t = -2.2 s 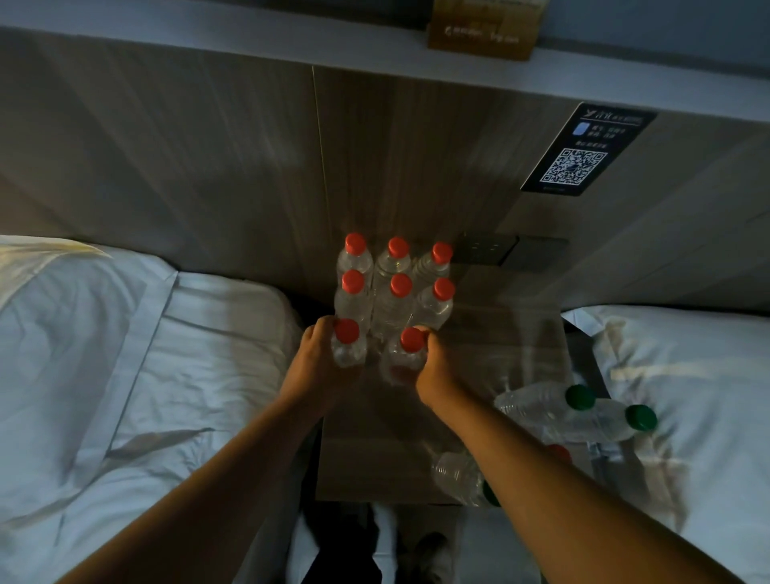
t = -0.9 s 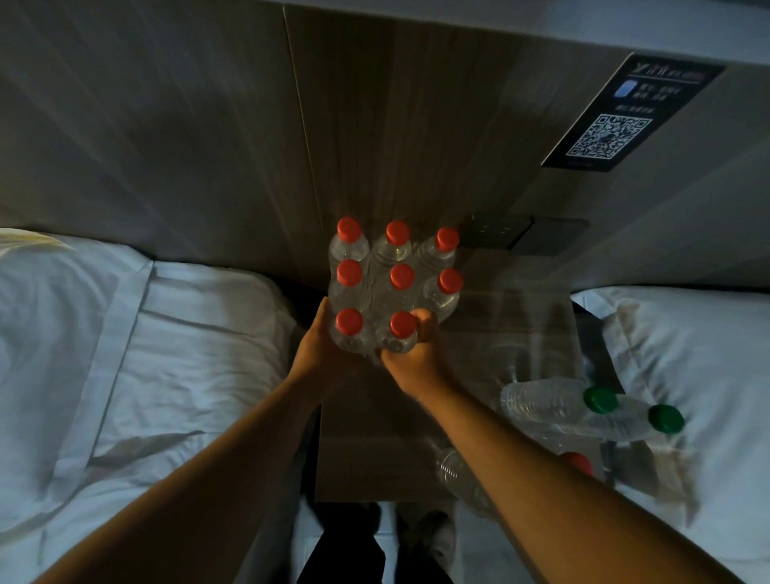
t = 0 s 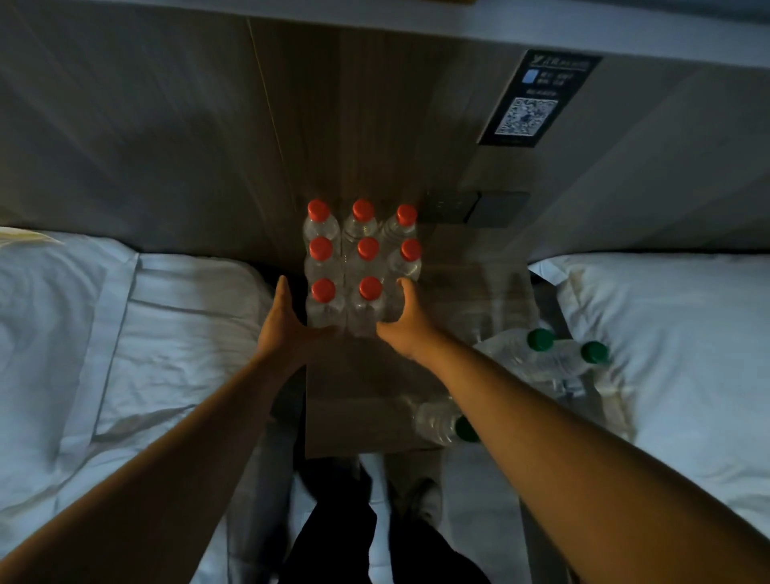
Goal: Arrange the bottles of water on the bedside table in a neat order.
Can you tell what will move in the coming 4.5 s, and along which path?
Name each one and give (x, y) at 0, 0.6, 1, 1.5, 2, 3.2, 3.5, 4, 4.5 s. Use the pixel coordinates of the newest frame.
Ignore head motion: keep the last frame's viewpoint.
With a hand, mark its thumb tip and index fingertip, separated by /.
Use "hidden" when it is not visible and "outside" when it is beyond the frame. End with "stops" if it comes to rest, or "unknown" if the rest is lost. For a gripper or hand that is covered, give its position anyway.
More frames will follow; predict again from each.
clear water bottle with green cap: (510, 348) (510, 348) (510, 348) (502, 349) (399, 365) (330, 347) (325, 345) stops
clear water bottle with green cap: (561, 361) (561, 361) (566, 371) (560, 361) (464, 332) (411, 316) (408, 315) (407, 305) (406, 301)
left hand: (348, 327)/(285, 277) (474, 401)/(454, 377) (566, 350)/(551, 307) (525, 352)/(513, 340) (415, 369)/(398, 353) (358, 362)/(329, 332) (347, 355)/(328, 338) (353, 350)/(324, 312) (351, 346)/(325, 308)
right hand: (372, 320)/(389, 280) (601, 377)/(598, 352) (592, 366)/(594, 341) (570, 355)/(574, 344) (473, 331)/(476, 305) (398, 324)/(409, 305) (394, 321)/(406, 304) (392, 319)/(403, 293) (395, 315)/(407, 286)

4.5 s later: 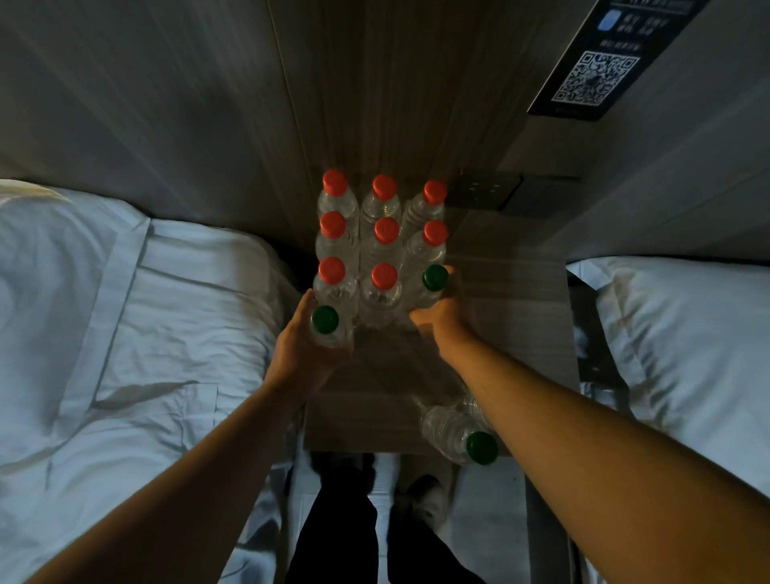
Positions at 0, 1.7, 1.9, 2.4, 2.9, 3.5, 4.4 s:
clear water bottle with green cap: (425, 293) (380, 338) stops
clear water bottle with green cap: (455, 435) (455, 435) (455, 435) (457, 426) (448, 420) (426, 343) (422, 349)
clear water bottle with red cap: (475, 411) (475, 411) (482, 408) (500, 401) (498, 399) (442, 306) (439, 302)
left hand: (358, 338)/(333, 293) (347, 364)/(335, 329) (328, 379)/(307, 380) (505, 472)/(501, 453) (487, 450)/(476, 430) (449, 342)/(442, 339) (339, 362)/(324, 305)
right hand: (410, 308)/(426, 277) (363, 361)/(364, 353) (397, 352)/(410, 320) (532, 415)/(536, 394) (514, 419)/(515, 392) (449, 308)/(454, 291) (414, 366)/(440, 304)

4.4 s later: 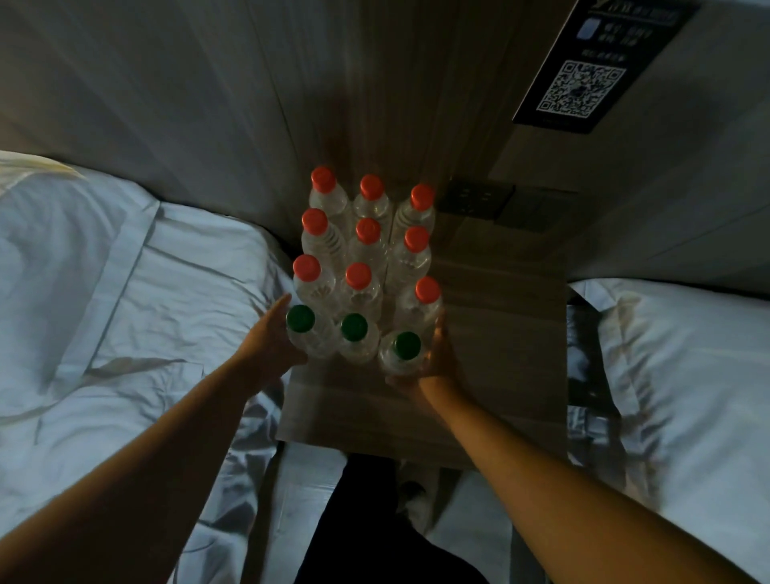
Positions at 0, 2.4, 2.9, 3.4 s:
clear water bottle with red cap: (419, 307) hidden (405, 300) (405, 300)
left hand: (312, 357)/(305, 299) (298, 218)/(326, 236) (286, 297)/(295, 303) (317, 351)/(309, 330)

